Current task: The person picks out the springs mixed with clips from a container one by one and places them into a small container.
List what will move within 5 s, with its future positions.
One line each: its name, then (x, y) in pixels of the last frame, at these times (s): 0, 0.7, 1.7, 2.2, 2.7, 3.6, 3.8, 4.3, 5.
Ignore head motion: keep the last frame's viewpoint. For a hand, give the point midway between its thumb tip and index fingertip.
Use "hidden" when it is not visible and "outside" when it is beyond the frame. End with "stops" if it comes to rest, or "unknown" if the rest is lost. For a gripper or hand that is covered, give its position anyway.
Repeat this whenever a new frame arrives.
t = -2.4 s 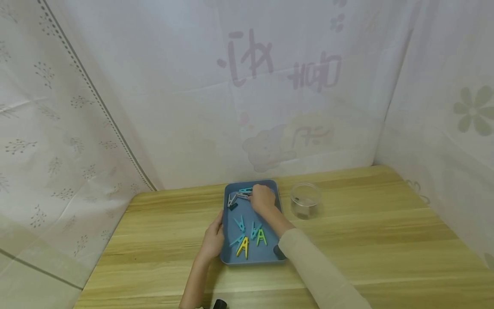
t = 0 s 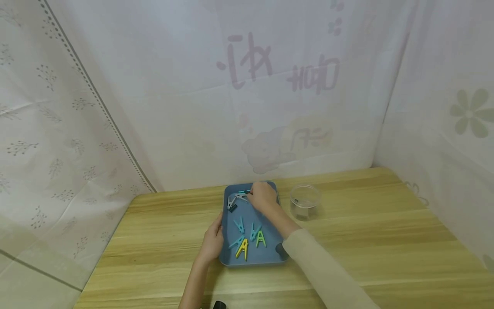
black binder clip: (249, 192) (250, 190) (257, 191) (264, 191) (272, 191) (286, 190) (288, 190) (293, 191) (301, 191)
right hand: (261, 198) (263, 197) (269, 194) (276, 195) (283, 194) (298, 193) (300, 193) (304, 194) (312, 195)

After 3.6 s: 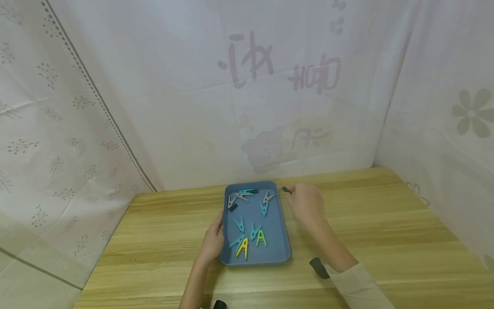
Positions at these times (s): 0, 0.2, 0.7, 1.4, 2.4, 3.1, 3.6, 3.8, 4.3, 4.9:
black binder clip: (286, 190) (288, 190) (294, 190) (301, 190) (308, 192) (301, 200) stops
right hand: (299, 193) (301, 193) (304, 194) (313, 195) (321, 197) (320, 195) (311, 190) (306, 189) (290, 188) (277, 190)

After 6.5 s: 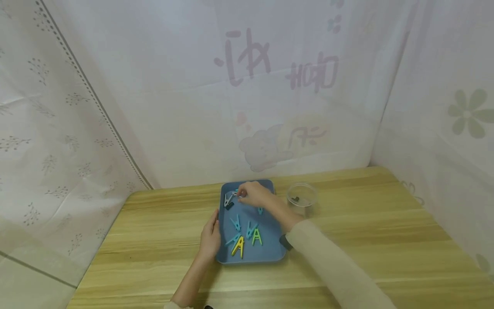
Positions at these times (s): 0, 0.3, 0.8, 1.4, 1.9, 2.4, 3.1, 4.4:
black binder clip: (230, 205) (230, 205) (230, 205) (230, 206) (229, 205) (233, 200) (239, 196) (254, 187)
right hand: (246, 200) (244, 201) (242, 204) (240, 208) (240, 208) (243, 203) (251, 198) (267, 188)

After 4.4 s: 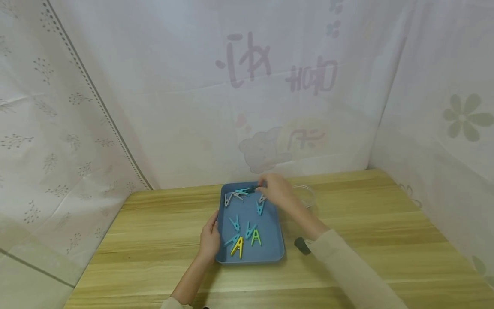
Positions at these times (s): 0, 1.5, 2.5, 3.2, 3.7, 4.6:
black binder clip: (254, 187) (285, 184) (296, 189) (298, 190) hidden hidden
right hand: (266, 189) (299, 187) (310, 193) (311, 194) (310, 194) (302, 185)

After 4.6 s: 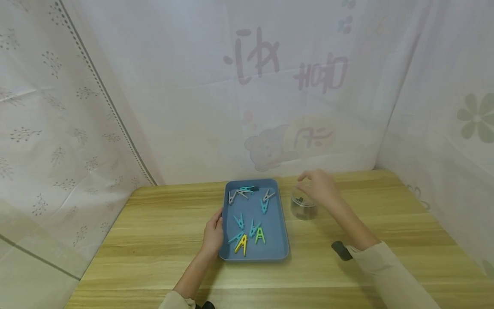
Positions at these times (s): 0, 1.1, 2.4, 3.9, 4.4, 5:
right hand: (307, 184) (282, 170) (270, 181) (265, 191) (263, 189) (264, 186)

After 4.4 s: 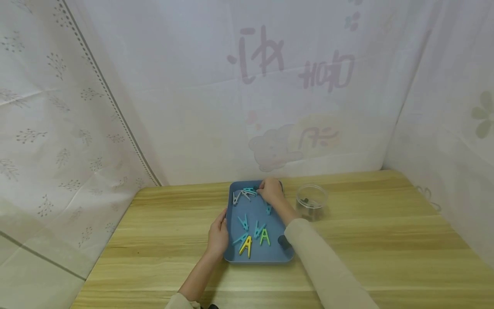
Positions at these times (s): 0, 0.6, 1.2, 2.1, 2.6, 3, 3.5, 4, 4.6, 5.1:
black binder clip: (259, 189) (256, 184) (259, 182) (265, 181) (269, 181) (275, 182) (282, 183) (290, 185) (299, 187) (306, 190)
right hand: (268, 190) (268, 186) (271, 186) (277, 183) (283, 183) (288, 185) (295, 187) (303, 188) (313, 190) (319, 193)

